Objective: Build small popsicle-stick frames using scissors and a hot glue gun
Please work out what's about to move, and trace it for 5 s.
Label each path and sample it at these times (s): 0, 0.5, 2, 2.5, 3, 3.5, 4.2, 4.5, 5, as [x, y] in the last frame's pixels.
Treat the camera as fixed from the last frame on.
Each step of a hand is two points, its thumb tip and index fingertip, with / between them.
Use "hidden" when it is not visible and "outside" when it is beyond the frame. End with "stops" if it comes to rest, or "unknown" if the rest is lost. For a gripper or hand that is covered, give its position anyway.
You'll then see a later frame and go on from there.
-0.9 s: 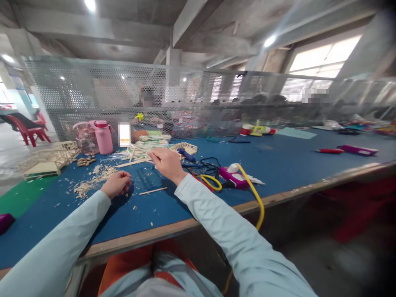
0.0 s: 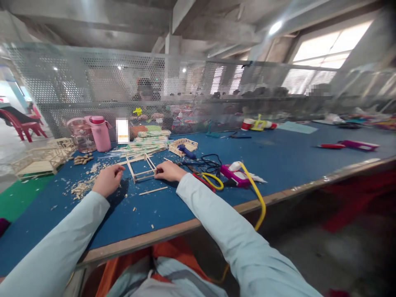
thin wooden stick: [153, 191] [153, 191] [150, 191] [150, 166] [152, 154] [148, 164] [145, 164] stops
left hand: [121, 172]/[124, 171] [133, 157]/[134, 158] [138, 175]/[136, 178] [139, 167]/[136, 167] [134, 163]/[133, 163] [135, 164]/[134, 163] [135, 163]/[133, 163] [136, 165]/[133, 164] [137, 166]/[133, 165]
right hand: [155, 178]/[155, 177] [162, 176]/[162, 180] [160, 187]/[160, 187] [162, 168]/[160, 169] [165, 156]/[161, 155] [160, 160]/[158, 162] stops

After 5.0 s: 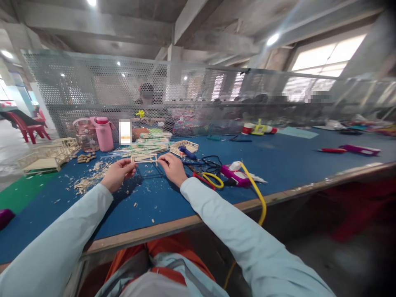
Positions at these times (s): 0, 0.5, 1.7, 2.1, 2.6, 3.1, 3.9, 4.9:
small wooden stick frame: [144, 159] [149, 170] [146, 167] stops
thin wooden stick: [147, 162] [168, 151] [146, 173] [148, 174] [157, 166] [158, 168] [125, 158] [147, 182]
scissors with red and yellow handles: [209, 179] [209, 179] [201, 178] [200, 181] [177, 182] [178, 185] [220, 188] [206, 180]
left hand: [139, 164]/[135, 163] [137, 187]/[138, 182] [152, 172]/[153, 174] [156, 171]/[154, 174] [163, 164]/[165, 167] [163, 168]/[167, 169] [130, 158]/[134, 155] [124, 174]/[128, 160]
right hand: [158, 160]/[157, 163] [173, 152]/[172, 154] [206, 181]/[203, 172] [199, 188]/[190, 173] [171, 179]/[166, 178] [167, 184]/[169, 185] [220, 190]/[214, 184] [156, 182]/[159, 185]

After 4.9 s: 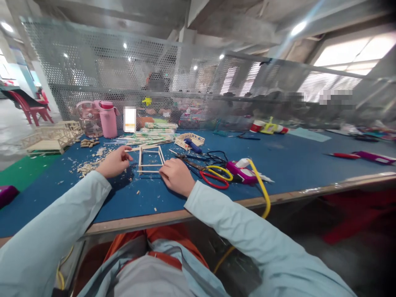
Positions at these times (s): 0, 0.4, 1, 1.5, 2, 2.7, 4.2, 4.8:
thin wooden stick: [150, 172] [151, 174] [151, 173] [151, 173] [152, 173] [157, 171] [157, 169] [160, 167]
left hand: [128, 162]/[132, 148] [138, 173]/[139, 149] [142, 174]/[140, 172] [140, 177]/[141, 169] [145, 175]/[151, 151] [146, 171]/[154, 154] [159, 171]/[154, 173] [160, 169]/[155, 174]
right hand: [160, 172]/[162, 175] [163, 173]/[165, 176] [162, 172]/[164, 175] [163, 173]/[163, 175] [163, 172]/[163, 174] [175, 168]/[171, 164] [163, 170]/[163, 170] [166, 168]/[162, 165]

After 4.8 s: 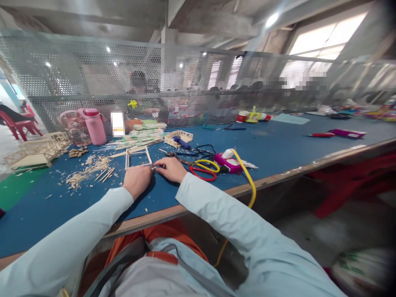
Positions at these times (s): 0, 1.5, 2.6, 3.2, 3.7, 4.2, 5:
thin wooden stick: [152, 167] [161, 183] [139, 164] [142, 161] [137, 155] [144, 162] [141, 173]
blue-handled cutting pliers: [178, 156] [174, 156] [161, 163] [159, 166] [171, 164] [172, 163] [172, 159]
left hand: [151, 170]/[147, 175] [166, 183]/[164, 188] [150, 160]/[150, 171] [151, 159]/[149, 173] [140, 156]/[147, 153] [147, 161]/[147, 168] [121, 174]/[126, 156]
right hand: [157, 168]/[154, 165] [177, 177]/[166, 151] [175, 182]/[157, 156] [168, 177]/[163, 157] [175, 171]/[175, 166] [150, 160]/[143, 154] [152, 173]/[154, 175]

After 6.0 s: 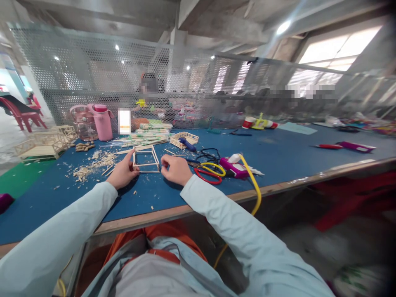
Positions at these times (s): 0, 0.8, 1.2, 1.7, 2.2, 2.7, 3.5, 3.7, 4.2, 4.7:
thin wooden stick: [149, 172] [146, 172] [145, 173] [143, 170] stops
left hand: [139, 172]/[135, 150] [137, 175]/[136, 150] [136, 171]/[137, 155] [128, 171]/[129, 149] [135, 174]/[128, 147] [136, 172]/[129, 149] [136, 171]/[130, 149] [136, 171]/[130, 149] [134, 171]/[130, 149] [133, 172]/[129, 149]
right hand: [164, 167]/[161, 165] [154, 173]/[154, 173] [155, 172]/[155, 174] [154, 167]/[155, 169] [153, 167]/[153, 169] [155, 165]/[152, 162] [156, 166]/[157, 168] [158, 167]/[157, 166] [155, 170]/[157, 170] [155, 169]/[154, 170]

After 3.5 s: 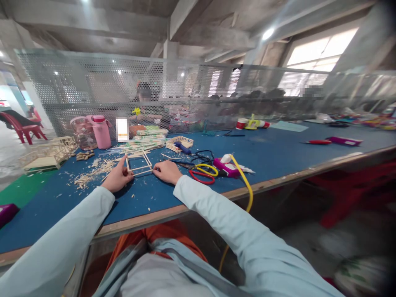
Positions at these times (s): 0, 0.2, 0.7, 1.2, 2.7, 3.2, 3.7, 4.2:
small wooden stick frame: [139, 164] [139, 164] [139, 163] [139, 164] [132, 159] stops
thin wooden stick: [143, 173] [143, 173] [143, 174] [142, 175] [156, 173] [148, 168] [145, 162] [145, 165]
scissors with red and yellow handles: [200, 172] [200, 172] [200, 172] [200, 172] [197, 171] [207, 186] [167, 179] [165, 180]
left hand: [134, 176]/[128, 156] [134, 176]/[128, 156] [132, 176]/[128, 156] [131, 177]/[127, 156] [162, 171]/[163, 178] [156, 163]/[157, 168] [151, 160]/[153, 167] [151, 165]/[151, 174]
right hand: [153, 171]/[154, 172] [156, 171]/[154, 171] [153, 174]/[154, 175] [152, 173]/[152, 174] [201, 174]/[203, 171] [215, 191]/[201, 175] [155, 181]/[159, 171] [152, 186]/[156, 167]

